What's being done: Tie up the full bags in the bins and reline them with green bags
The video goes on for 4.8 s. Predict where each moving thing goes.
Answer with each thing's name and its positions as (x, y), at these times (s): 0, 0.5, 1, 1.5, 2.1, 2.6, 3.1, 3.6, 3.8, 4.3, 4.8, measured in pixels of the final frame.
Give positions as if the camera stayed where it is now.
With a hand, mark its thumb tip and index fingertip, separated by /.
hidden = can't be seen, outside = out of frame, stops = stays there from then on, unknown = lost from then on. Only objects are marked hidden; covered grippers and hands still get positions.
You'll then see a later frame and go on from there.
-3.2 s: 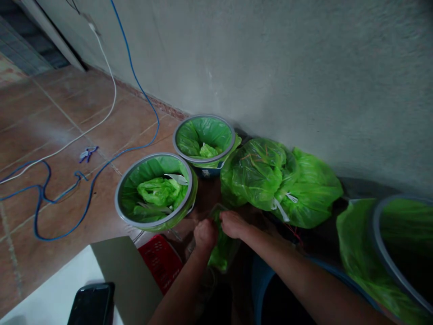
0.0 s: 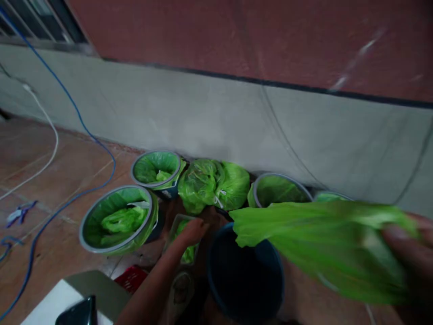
green plastic bin liner: hidden (309, 311) outside outside outside outside outside outside (341, 318) outside outside

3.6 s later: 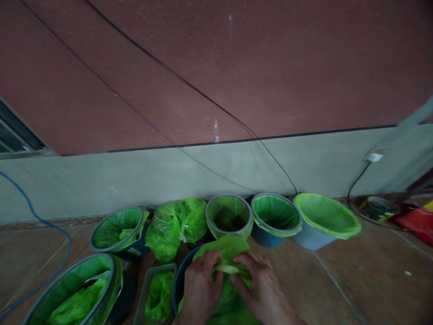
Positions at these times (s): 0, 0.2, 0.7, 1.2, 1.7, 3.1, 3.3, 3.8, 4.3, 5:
green plastic bin liner: (228, 275) (227, 273) (231, 285) (227, 286) (230, 284) (235, 258) (234, 266) (238, 267) (230, 262) (214, 268)
left hand: (213, 271)/(223, 262) (214, 271)/(224, 261) (223, 269)/(225, 258) (199, 258)/(203, 266) (206, 264)/(213, 259) (216, 257)/(220, 248) (208, 253)/(213, 244) (190, 249)/(194, 238) (162, 243)/(165, 233) (150, 252)/(154, 246)
right hand: (236, 278)/(231, 269) (233, 275)/(229, 276) (246, 258)/(240, 256) (255, 257)/(250, 255) (247, 261)/(238, 251) (242, 257)/(235, 239) (253, 255)/(241, 239) (270, 255)/(257, 237) (285, 246)/(275, 229) (272, 274)/(268, 250)

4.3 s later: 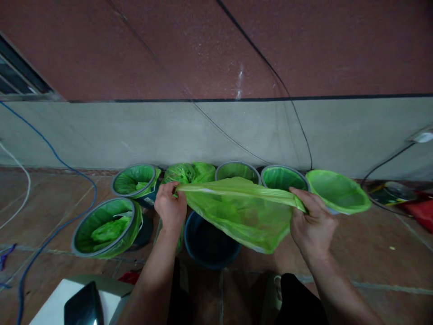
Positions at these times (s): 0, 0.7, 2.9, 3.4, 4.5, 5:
green plastic bin liner: (240, 212) (224, 216) (233, 296) (223, 285) (208, 252) (204, 250)
left hand: (176, 192)/(179, 184) (167, 195)/(171, 191) (176, 266)/(190, 234) (196, 310)/(200, 300) (211, 245)/(209, 241) (201, 241)/(209, 243)
right hand: (297, 205)/(290, 190) (274, 227)/(275, 209) unknown

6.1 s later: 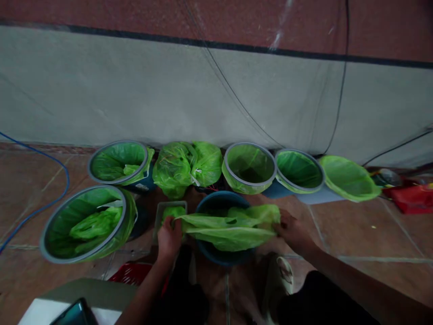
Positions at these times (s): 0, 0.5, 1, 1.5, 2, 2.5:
green plastic bin liner: (230, 227) (226, 239) (236, 233) (242, 242) stops
left hand: (178, 220)/(179, 223) (183, 235)/(184, 219) (215, 224)/(216, 219) (218, 215)/(213, 203) (215, 205)/(214, 209) (207, 207)/(208, 205)
right hand: (274, 225)/(270, 213) (268, 257)/(251, 236) (259, 236)/(256, 239) (263, 242)/(260, 245) unknown

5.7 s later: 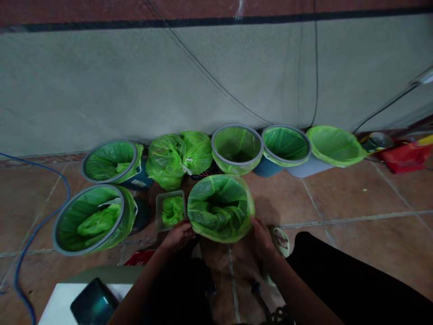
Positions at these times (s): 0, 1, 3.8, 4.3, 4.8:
left hand: (194, 226)/(195, 223) (193, 225)/(194, 225) (237, 199)/(234, 197) (243, 202)/(244, 202) (245, 206)/(245, 209)
right hand: (251, 216)/(245, 215) (246, 227)/(247, 224) (245, 210)/(247, 202) (254, 203)/(249, 202) (250, 202)/(247, 205)

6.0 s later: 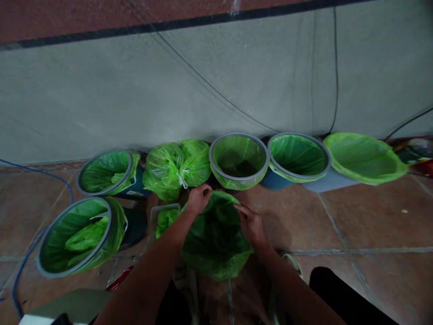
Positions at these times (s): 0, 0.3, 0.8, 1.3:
left hand: (209, 193)/(212, 192) (203, 197)/(208, 200) (218, 184)/(217, 188) (216, 198)/(217, 193)
right hand: (240, 210)/(233, 206) (240, 216)/(233, 213) (238, 193)/(234, 194) (231, 203)/(230, 199)

